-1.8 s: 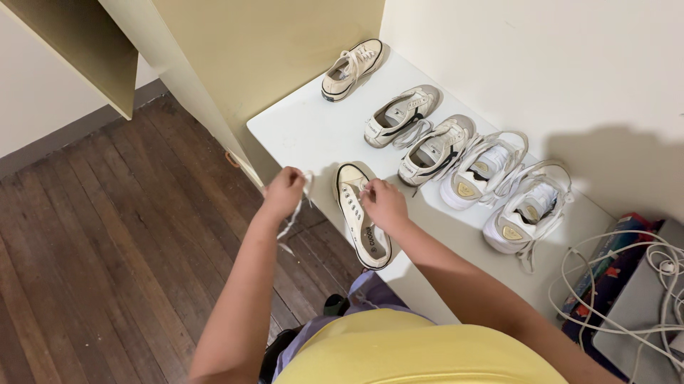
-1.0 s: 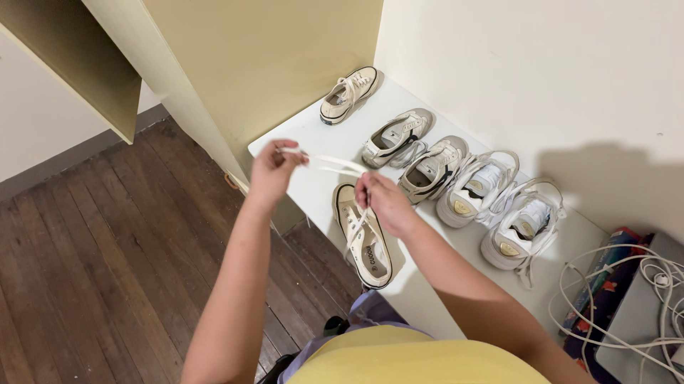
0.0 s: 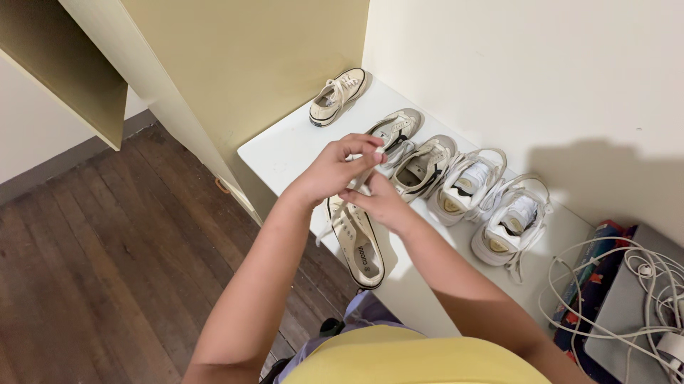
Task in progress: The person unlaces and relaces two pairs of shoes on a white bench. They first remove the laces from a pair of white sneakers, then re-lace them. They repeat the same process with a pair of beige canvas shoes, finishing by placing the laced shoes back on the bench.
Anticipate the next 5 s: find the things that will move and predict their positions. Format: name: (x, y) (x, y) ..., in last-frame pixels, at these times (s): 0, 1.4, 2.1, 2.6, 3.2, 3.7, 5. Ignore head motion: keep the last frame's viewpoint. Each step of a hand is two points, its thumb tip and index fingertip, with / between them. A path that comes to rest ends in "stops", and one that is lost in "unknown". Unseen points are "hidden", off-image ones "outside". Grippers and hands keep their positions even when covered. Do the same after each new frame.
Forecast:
beige canvas shoe: (356, 238) (356, 238) (356, 238) (356, 238) (356, 238) (356, 216) (351, 163)
loose white shoelace: (361, 179) (385, 168) (355, 184) (346, 192) (331, 198) (315, 131) (339, 138)
left hand: (374, 159)/(378, 165) (348, 181)/(354, 198) (327, 127)/(338, 146) (350, 162)/(353, 169) (335, 175)/(343, 182) (331, 173)/(333, 170) (345, 187)/(340, 180)
right hand: (346, 193)/(345, 174) (440, 146)/(430, 157) (374, 210)/(350, 211) (397, 189)/(379, 165) (371, 203)/(375, 189) (360, 210)/(360, 204) (360, 187)/(366, 182)

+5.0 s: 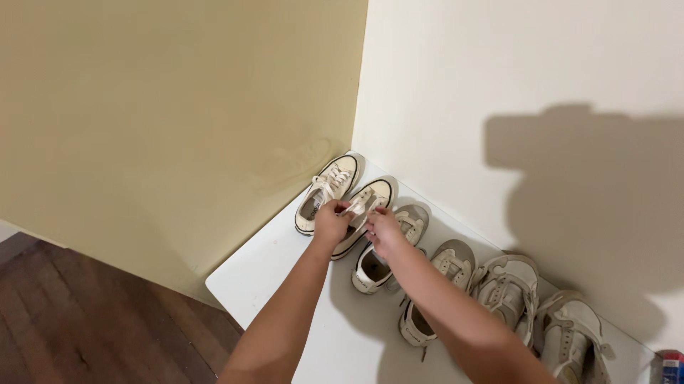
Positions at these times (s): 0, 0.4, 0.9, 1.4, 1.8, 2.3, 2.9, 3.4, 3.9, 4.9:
beige canvas shoe: (363, 211) (354, 208) (377, 133) stops
beige canvas shoe: (325, 192) (325, 192) (318, 188) (325, 185) (323, 194) (357, 207) (360, 222) (354, 231) stops
loose white shoelace: (356, 207) (356, 196) (379, 124) stops
white shoelace: (327, 185) (327, 185) (327, 185) (327, 185) (327, 185) (327, 185) (362, 218) (358, 225) stops
left hand: (352, 212)/(347, 205) (359, 199)/(353, 189) (323, 209)/(320, 199) (313, 221)/(307, 212) (313, 236)/(307, 230) (357, 258)/(347, 254) (355, 243)/(352, 238) (357, 232)/(352, 223) (348, 231)/(346, 227) (350, 228)/(348, 223)
right hand: (367, 212)/(374, 206) (364, 240)/(363, 232) (373, 239)/(372, 234) (381, 236)/(379, 233) (370, 222)/(372, 214) (363, 224)/(370, 196) (371, 236)/(374, 222) (369, 226)/(370, 226) (395, 194)/(387, 193) (362, 227)/(360, 223)

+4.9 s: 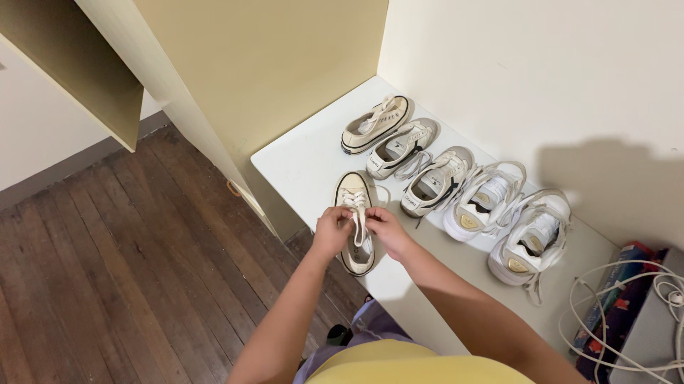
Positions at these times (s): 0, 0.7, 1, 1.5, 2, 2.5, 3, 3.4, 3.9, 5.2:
white shoelace: (357, 211) (353, 211) (354, 212) (357, 212) (359, 214) (352, 218) (359, 214) (356, 215) (345, 224) (352, 220)
left hand: (353, 222)/(351, 216) (288, 207)/(296, 202) (272, 212)/(257, 205) (350, 227)/(349, 210) (360, 233)/(363, 219) (335, 218)/(329, 216) (377, 231)/(367, 219) (350, 220)/(342, 219) (307, 230)/(287, 221) (353, 239)/(350, 234)
right hand: (364, 220)/(362, 216) (413, 184)/(412, 190) (396, 203)/(397, 192) (362, 232)/(365, 220) (376, 228)/(379, 220) (377, 226)/(380, 227) (382, 227)/(378, 226) (379, 227)/(379, 227) (377, 226)/(381, 223) (357, 234)/(357, 228)

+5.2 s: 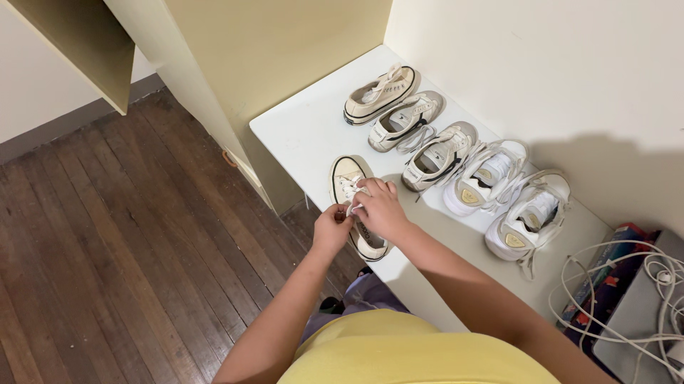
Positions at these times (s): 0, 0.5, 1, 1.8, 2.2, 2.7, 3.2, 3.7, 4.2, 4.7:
left hand: (352, 218)/(348, 213) (350, 215)/(346, 209) (353, 215)/(349, 209) (354, 201)/(353, 198) (339, 193)/(331, 191) (364, 198)/(363, 190) (332, 193)/(324, 184) (342, 192)/(340, 191) (335, 210)/(323, 199) (350, 212)/(343, 205)
right hand: (356, 212)/(356, 206) (401, 175)/(410, 169) (372, 192)/(375, 189) (374, 201)/(376, 198) (378, 199)/(380, 202) (380, 200)/(378, 203) (378, 200)/(379, 202) (378, 202)/(379, 203) (365, 204)/(361, 191) (371, 188)/(373, 185)

